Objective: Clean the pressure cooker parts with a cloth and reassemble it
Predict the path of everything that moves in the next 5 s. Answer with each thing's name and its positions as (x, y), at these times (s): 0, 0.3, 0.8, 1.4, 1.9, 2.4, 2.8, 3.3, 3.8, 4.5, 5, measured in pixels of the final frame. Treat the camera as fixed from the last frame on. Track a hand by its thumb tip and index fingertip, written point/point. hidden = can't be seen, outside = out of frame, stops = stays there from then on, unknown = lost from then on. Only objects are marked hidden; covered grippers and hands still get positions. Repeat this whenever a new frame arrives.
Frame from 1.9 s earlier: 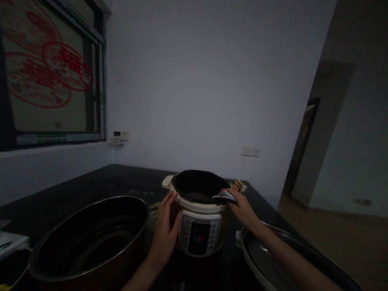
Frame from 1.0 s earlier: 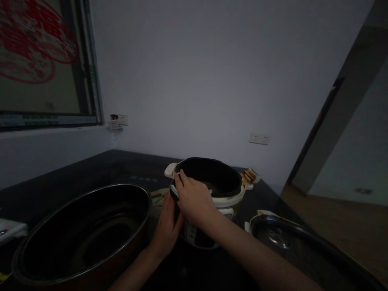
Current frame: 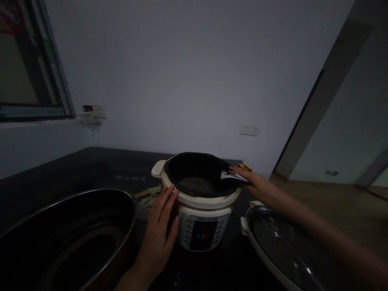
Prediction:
black and white cloth: (233, 178) (228, 170) (217, 161) (223, 174) (209, 156) (195, 149) (168, 161) (188, 186) (205, 190) (192, 189) (185, 187)
left hand: (175, 215)/(178, 192) (175, 215)/(178, 192) (175, 215)/(178, 192) (175, 216)/(177, 193) (175, 215)/(178, 191) (175, 215)/(177, 192) (175, 216)/(177, 192) (173, 214)/(170, 190) (170, 211)/(175, 189) (170, 213)/(175, 193) (169, 216)/(175, 195)
right hand: (239, 182)/(226, 172) (229, 172)/(221, 165) (221, 162)/(217, 155) (234, 175)/(224, 169) (209, 160)/(210, 156) (192, 152)/(194, 149) (164, 163)/(160, 156) (191, 194)/(183, 195) (201, 199)/(208, 205) (185, 199)/(189, 201) (177, 171)/(167, 201)

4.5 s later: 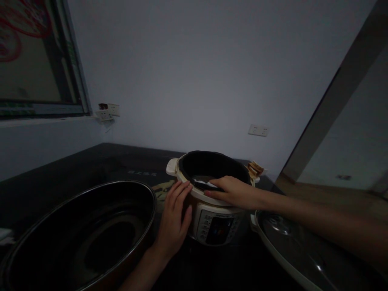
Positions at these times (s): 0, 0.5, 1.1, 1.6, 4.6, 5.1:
black and white cloth: (207, 184) (202, 182) (234, 191) (236, 185) (207, 151) (208, 165)
right hand: (203, 193)/(204, 195) (195, 167)/(186, 195) (197, 193)/(207, 216) (217, 202)/(222, 206) (207, 168)/(198, 175) unknown

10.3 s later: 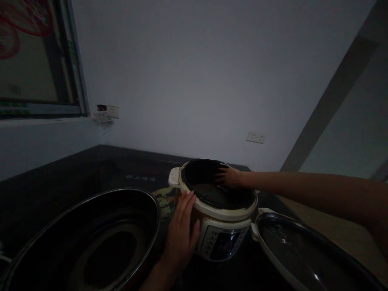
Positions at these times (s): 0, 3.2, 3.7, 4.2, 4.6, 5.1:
black and white cloth: (219, 178) hidden hidden (218, 183) (204, 192) (196, 189)

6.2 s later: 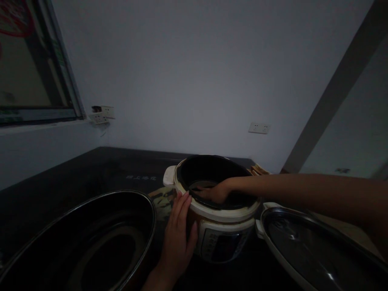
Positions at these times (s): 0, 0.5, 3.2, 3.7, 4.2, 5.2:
black and white cloth: (199, 192) (210, 198) (217, 200) (224, 201) (210, 194) (210, 190)
right hand: (209, 212)/(189, 205) (203, 202)/(200, 201) (233, 213)/(224, 209) (198, 210)/(196, 209) (204, 201)/(206, 197) (201, 193)/(205, 192)

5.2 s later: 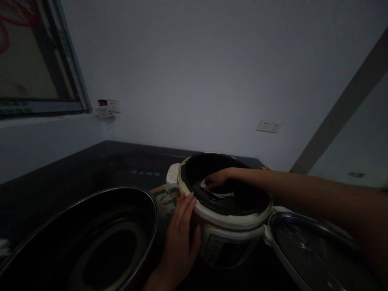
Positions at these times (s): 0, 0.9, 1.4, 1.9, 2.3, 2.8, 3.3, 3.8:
black and white cloth: (215, 190) (245, 182) (278, 174) (264, 179) (260, 161) (254, 167) (271, 197) (253, 224)
left hand: (193, 224)/(194, 201) (193, 222)/(195, 200) (195, 222)/(194, 200) (195, 224)/(195, 199) (195, 238)/(199, 216) (192, 250)/(198, 227) (194, 252)/(200, 228) (196, 252)/(201, 227)

